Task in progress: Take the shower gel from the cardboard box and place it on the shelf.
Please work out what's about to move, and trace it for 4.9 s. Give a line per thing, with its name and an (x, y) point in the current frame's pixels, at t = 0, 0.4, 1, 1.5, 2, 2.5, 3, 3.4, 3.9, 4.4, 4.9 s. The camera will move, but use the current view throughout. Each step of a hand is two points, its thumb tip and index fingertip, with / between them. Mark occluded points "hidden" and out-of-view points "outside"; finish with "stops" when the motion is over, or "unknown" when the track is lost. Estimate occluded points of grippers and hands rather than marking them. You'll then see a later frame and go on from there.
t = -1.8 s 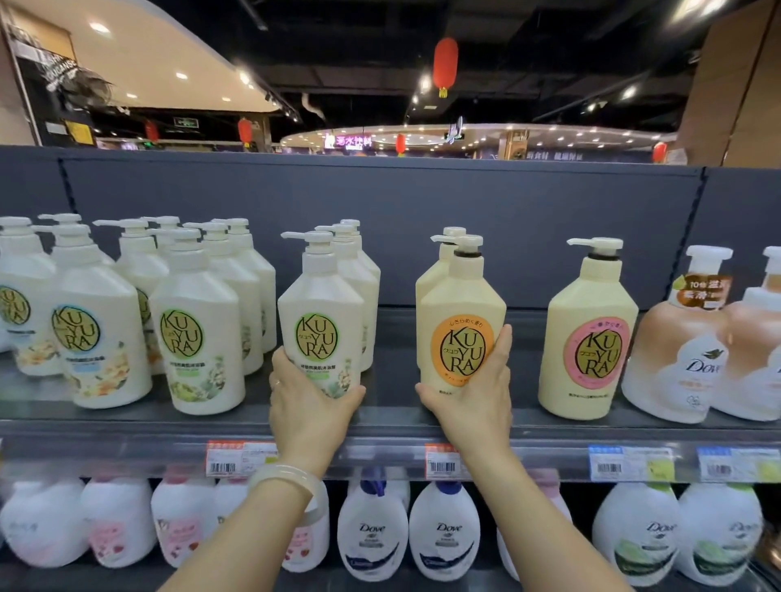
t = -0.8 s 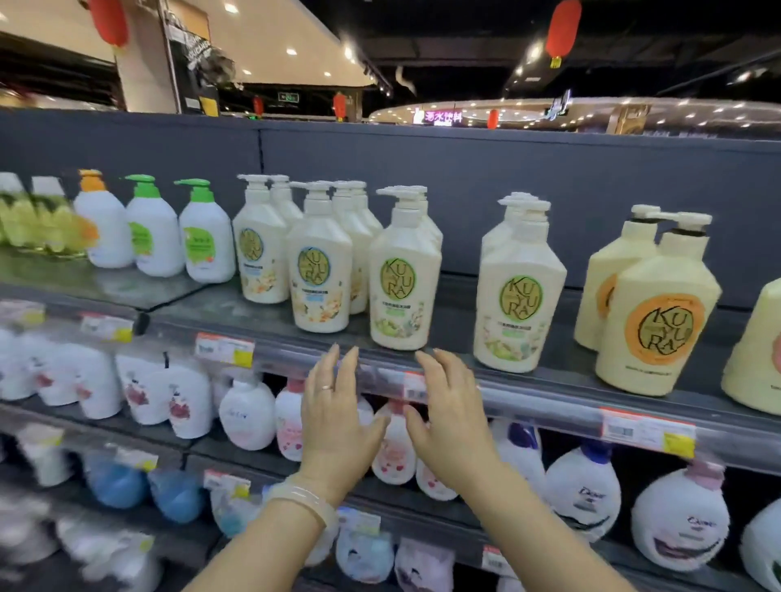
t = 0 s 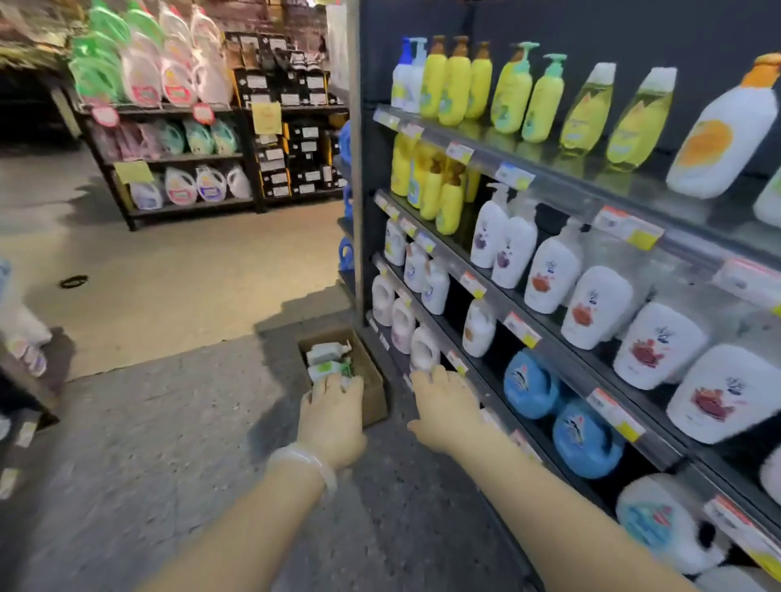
cream Kuyura pump bottle with blue-ringed label: (327, 353) (327, 353) (327, 353) (327, 353) (327, 353) (327, 353) (333, 353) (331, 355) (342, 317) (356, 250) (351, 174)
white bottle with green pump and green label: hidden (334, 387) (334, 387) (334, 387) (334, 387) (334, 387) (334, 387) (335, 389) (354, 346) (370, 276) (360, 193)
left hand: (364, 427)/(360, 379) (291, 323)/(278, 294) (283, 255)/(282, 240) (314, 240)/(315, 231) (318, 259)/(323, 257) (318, 323)/(325, 320) (329, 359)/(325, 351) (327, 359)/(323, 354) (344, 321)/(346, 317) (355, 253)/(361, 254) (343, 171)/(363, 177)
right hand: (407, 416)/(416, 379) (326, 307)/(326, 290) (312, 250)/(323, 244) (336, 240)/(346, 238) (339, 277)/(353, 283) (327, 335)/(341, 343) (329, 374)/(350, 392) (332, 378)/(344, 393) (348, 337)/(364, 350) (355, 271)/(380, 280) (349, 194)/(375, 192)

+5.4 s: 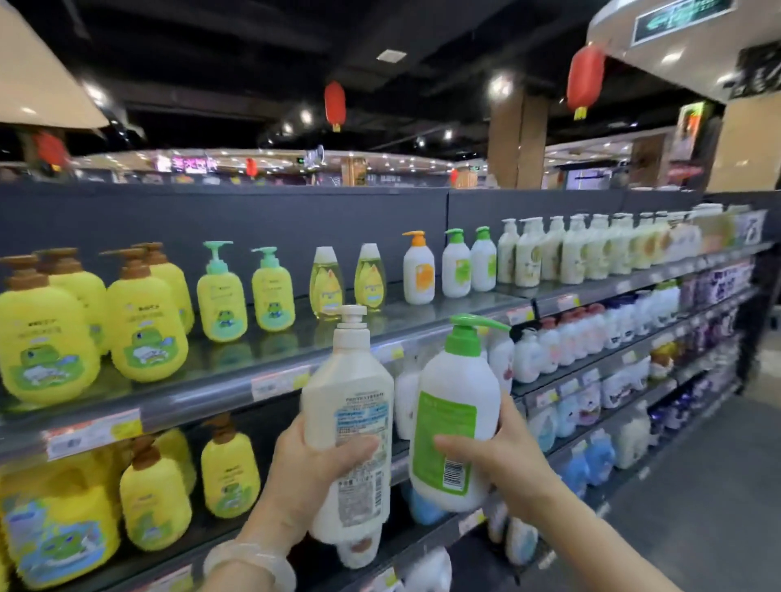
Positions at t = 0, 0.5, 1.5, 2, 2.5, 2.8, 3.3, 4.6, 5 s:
cream Kuyura pump bottle with blue-ringed label: (348, 439) (559, 391) (521, 260) (518, 258) (507, 256) (504, 254) (539, 242) (555, 259) (552, 259)
white bottle with green pump and green label: (454, 424) (635, 370) (563, 266) (532, 257) (517, 259) (509, 261) (522, 257) stops
left hand: (379, 454)/(366, 415) (598, 401)/(557, 378) (544, 263)/(518, 261) (540, 260)/(504, 260) (521, 259)/(495, 256) (521, 259)/(493, 255) (555, 247)/(526, 243) (554, 256)/(543, 262) (533, 258)/(545, 268)
right hand: (437, 452)/(454, 391) (625, 389)/(607, 351) (556, 279)/(550, 262) (523, 271)/(507, 259) (497, 282)/(492, 261) (495, 283)/(478, 267) (510, 285)/(490, 266) (561, 277)/(559, 261) (549, 281)/(550, 259)

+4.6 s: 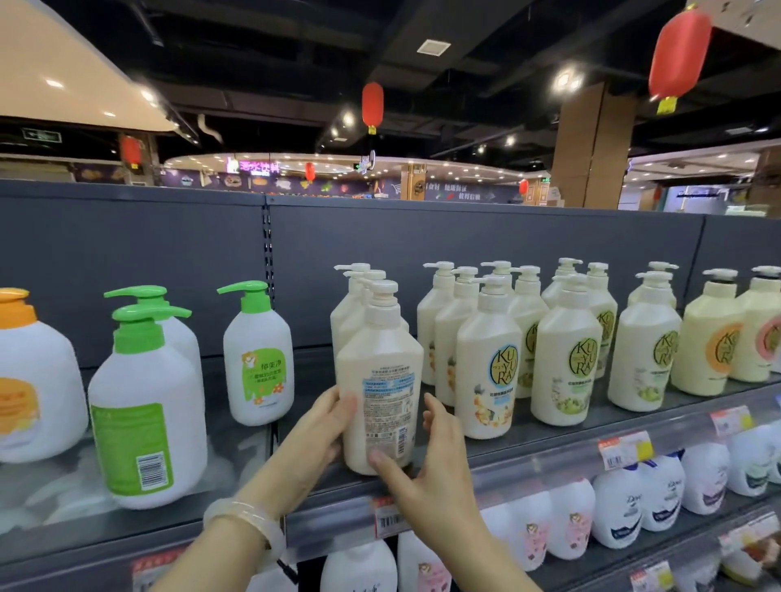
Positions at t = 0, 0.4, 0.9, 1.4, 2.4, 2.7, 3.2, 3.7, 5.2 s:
cream Kuyura pump bottle with blue-ringed label: (381, 391) (375, 389) (389, 384) (397, 377) stops
white bottle with green pump and green label: (149, 421) (149, 421) (149, 421) (149, 421) (149, 421) (117, 418) (124, 425) (129, 419) (120, 419)
left hand: (360, 389)/(373, 385) (319, 380)/(354, 408) (397, 441)/(382, 387) (412, 437)/(372, 404) (180, 449)/(73, 409) (178, 450)/(119, 439) (126, 432)/(103, 416) (152, 469)/(125, 419) (113, 501)/(77, 438)
right hand: (367, 456)/(416, 389) (334, 459)/(395, 378) (370, 461)/(400, 397) (378, 462)/(402, 397) (174, 475)/(186, 423) (129, 491)/(154, 422) (134, 501)/(171, 421) (117, 490)/(172, 412) (139, 509)/(182, 432)

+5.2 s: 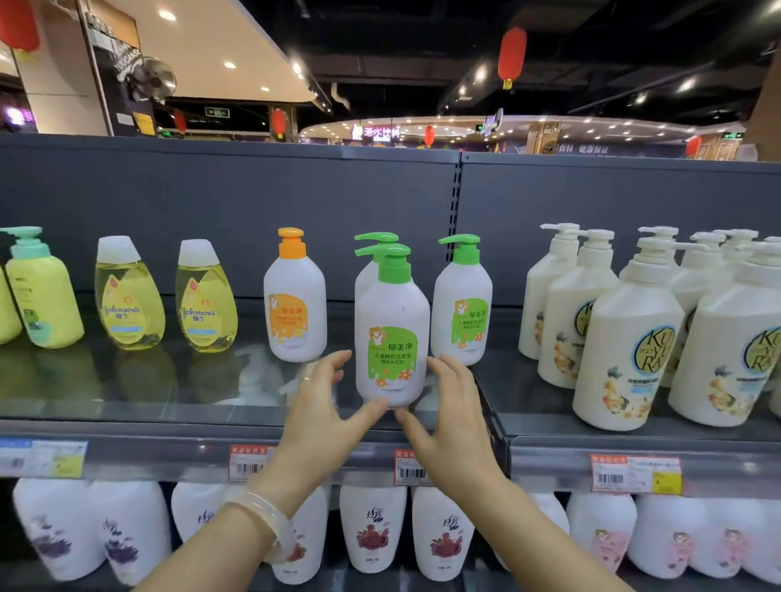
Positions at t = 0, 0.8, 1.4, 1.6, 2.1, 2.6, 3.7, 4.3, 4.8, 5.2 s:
white bottle with green pump and green label: (392, 337) (485, 341) (491, 341) stops
left hand: (384, 400)/(352, 347) (491, 380)/(459, 350) (479, 383)/(432, 338) (430, 390)/(407, 346) outside/(159, 561) unknown
right hand: (397, 411)/(421, 358) (474, 385)/(503, 367) (495, 382)/(522, 336) (451, 393)/(452, 354) outside/(209, 558) outside outside outside outside outside

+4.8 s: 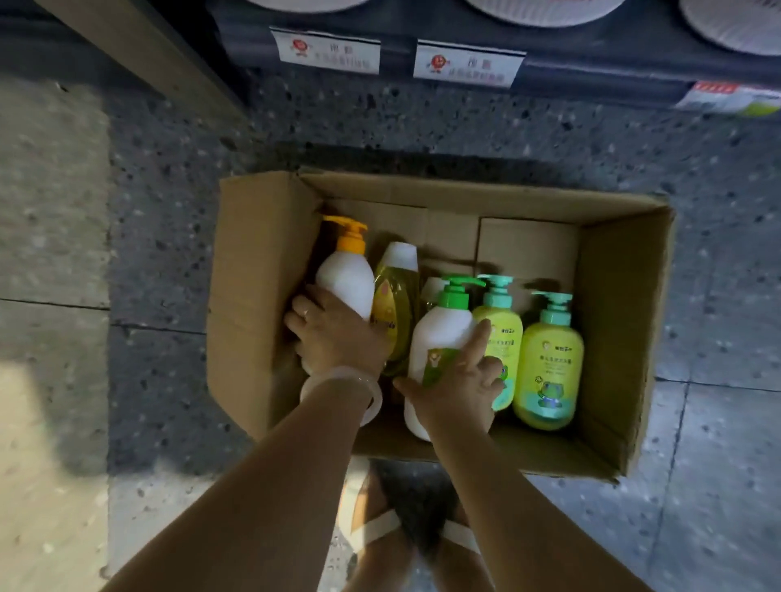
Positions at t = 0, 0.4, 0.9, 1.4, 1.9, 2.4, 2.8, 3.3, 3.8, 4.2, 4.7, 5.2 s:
white bottle with green pump and green label: (441, 364) (450, 362) (523, 333) hidden hidden hidden hidden hidden hidden hidden hidden hidden
white bottle with orange pump and orange label: (343, 299) (354, 298) (412, 308) hidden hidden hidden hidden hidden hidden hidden hidden hidden
left hand: (383, 320)/(310, 287) (386, 317)/(317, 278) (466, 322)/(381, 265) unknown
right hand: (398, 375)/(489, 317) (408, 377)/(491, 341) (465, 355)/(581, 284) unknown

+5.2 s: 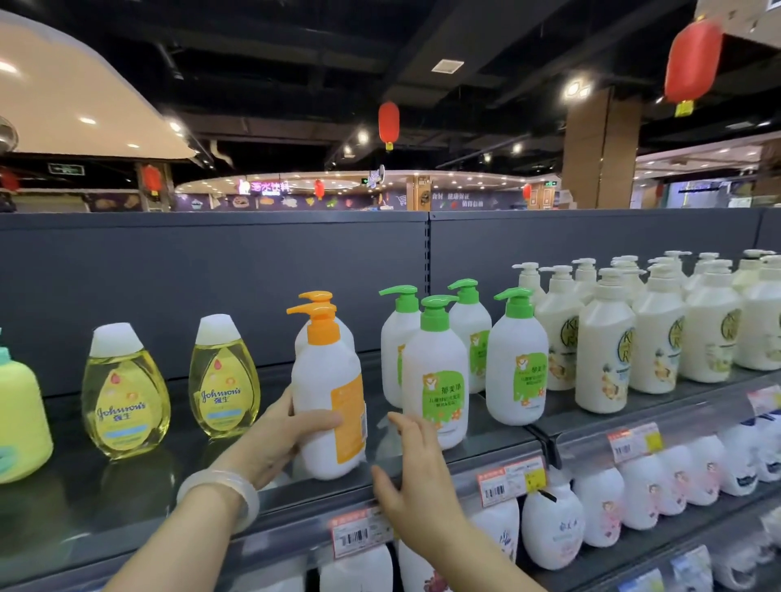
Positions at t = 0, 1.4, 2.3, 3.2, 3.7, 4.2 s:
left hand: (350, 428)/(339, 380) (352, 437)/(315, 391) (362, 435)/(313, 402) (370, 432)/(297, 371) (462, 405)/(408, 373) (467, 401)/(410, 372)
right hand: (373, 457)/(382, 402) (320, 459)/(353, 407) (405, 420)/(439, 385) (467, 389)/(515, 353) (489, 399)/(529, 354) (496, 381)/(548, 339)

